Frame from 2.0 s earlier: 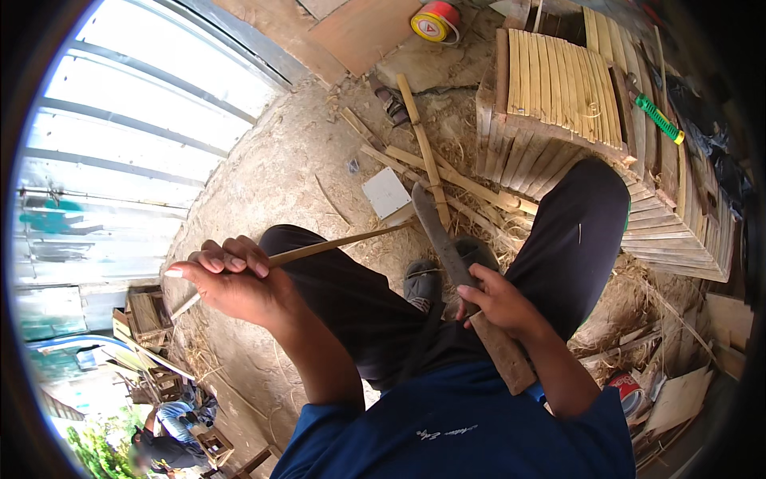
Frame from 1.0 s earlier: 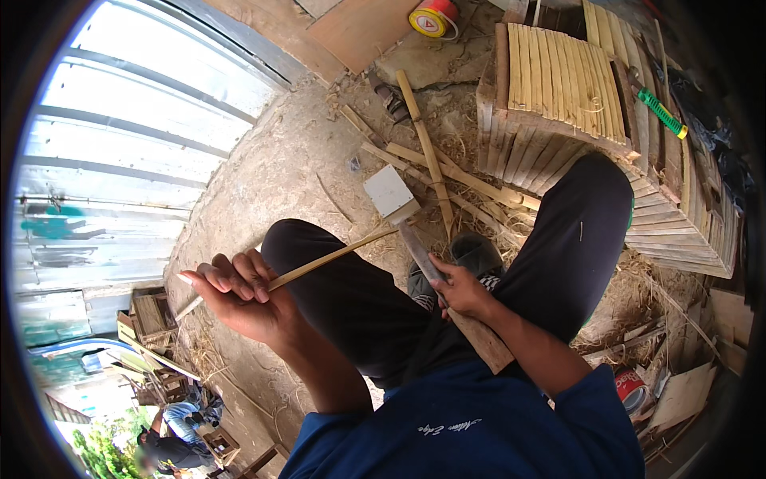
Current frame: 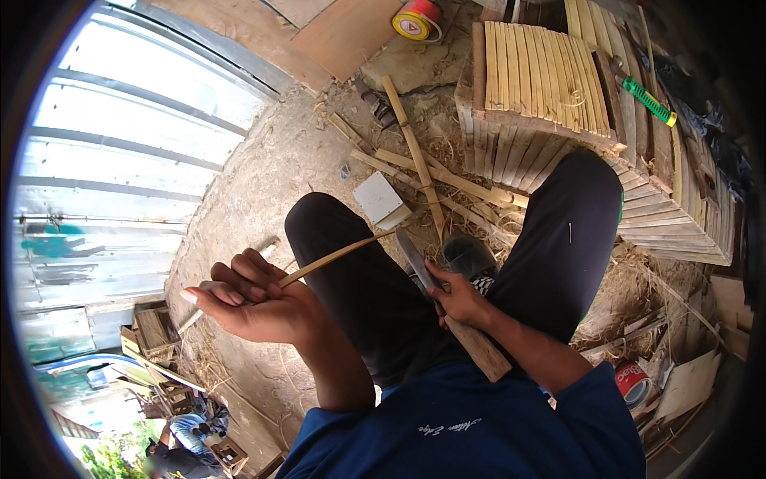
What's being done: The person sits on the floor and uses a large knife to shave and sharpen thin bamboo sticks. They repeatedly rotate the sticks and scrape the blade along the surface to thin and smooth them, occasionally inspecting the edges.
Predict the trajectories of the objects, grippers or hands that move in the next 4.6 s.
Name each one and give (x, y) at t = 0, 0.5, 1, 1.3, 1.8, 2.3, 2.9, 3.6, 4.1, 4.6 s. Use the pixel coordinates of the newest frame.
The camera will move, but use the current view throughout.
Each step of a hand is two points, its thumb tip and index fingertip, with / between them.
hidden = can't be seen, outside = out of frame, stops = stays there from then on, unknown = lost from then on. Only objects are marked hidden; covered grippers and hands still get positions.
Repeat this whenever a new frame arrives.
large knife with wooden handle: (443, 302) (437, 299) (426, 279) (427, 284) (424, 285) (414, 286) (418, 285) (408, 291) (404, 294) (373, 302)
thin bamboo stick: (321, 262) (312, 258) (300, 227) (299, 241) (307, 240) (307, 246) (302, 255) (304, 250) (304, 253) (302, 259)
left hand: (190, 294)/(235, 302) (180, 286)/(226, 294) (168, 232)/(208, 237) (166, 246)/(218, 258) (174, 242)/(227, 262) (178, 248)/(233, 267) (183, 259)/(236, 276) (185, 255)/(235, 275) (188, 263)/(238, 279) (189, 273)/(243, 286)
right hand: (428, 290)/(426, 263) (425, 292)/(420, 262) (408, 262)/(410, 238) (408, 263)/(413, 242) (408, 268)/(410, 244) (397, 274)/(392, 247) (401, 265)/(405, 240) (394, 277)/(395, 246) (390, 278)/(395, 251) (364, 303)/(358, 262)

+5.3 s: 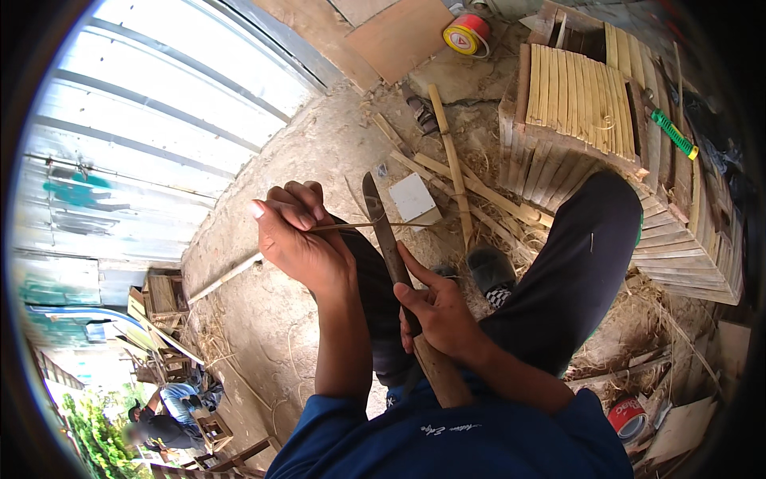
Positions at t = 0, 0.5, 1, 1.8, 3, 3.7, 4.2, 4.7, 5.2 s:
large knife with wooden handle: (403, 287) (404, 289) (385, 287) (477, 287) (477, 275) (469, 286) (469, 286) (467, 290) (463, 288)
thin bamboo stick: (343, 226) (346, 228) (346, 226) (361, 200) (305, 214) (315, 213) (314, 219) (308, 223) (298, 229)
left hand: (244, 205)/(296, 232) (252, 209)/(298, 235) (258, 200)/(276, 171) (295, 169)/(288, 150) (217, 157)/(232, 136) (237, 153)/(251, 146) (224, 161)/(251, 141) (213, 169)/(250, 151) (210, 179)/(235, 166)
right hand: (396, 291)/(396, 250) (396, 297)/(402, 250) (383, 318)/(385, 256) (470, 270)/(472, 242) (470, 267)/(473, 241) (453, 285)/(461, 246) (453, 281)/(452, 268) (450, 285)/(448, 269) (447, 292)/(448, 271)

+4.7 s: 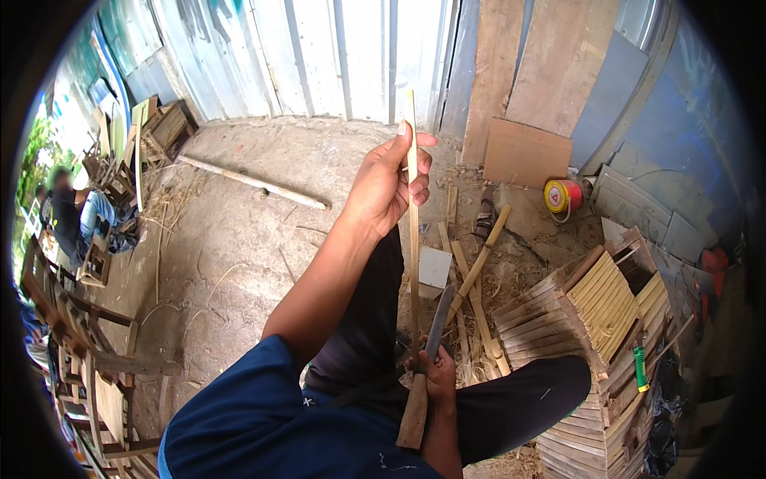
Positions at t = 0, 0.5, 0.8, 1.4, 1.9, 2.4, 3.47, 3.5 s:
large knife with wooden handle: (426, 363) (427, 359) (425, 365) (442, 379) (433, 370) (446, 369) (385, 377) (385, 376)
thin bamboo stick: (414, 228) (412, 226) (401, 233) (368, 230) (401, 279) (407, 284) (394, 290) (393, 289)
left hand: (403, 121)/(429, 140) (392, 122)/(426, 142) (353, 114)/(406, 139) (275, 153)/(330, 157) (355, 277)/(387, 267) (313, 276)/(372, 280) (309, 333)/(333, 335) (309, 334)/(332, 335)
right hand: (421, 350)/(423, 338) (418, 354)/(423, 339) (419, 352)/(421, 343) (433, 382)/(446, 364) (418, 393)/(428, 364) (430, 420)/(458, 378) (386, 427)/(396, 388) (386, 426)/(396, 387)

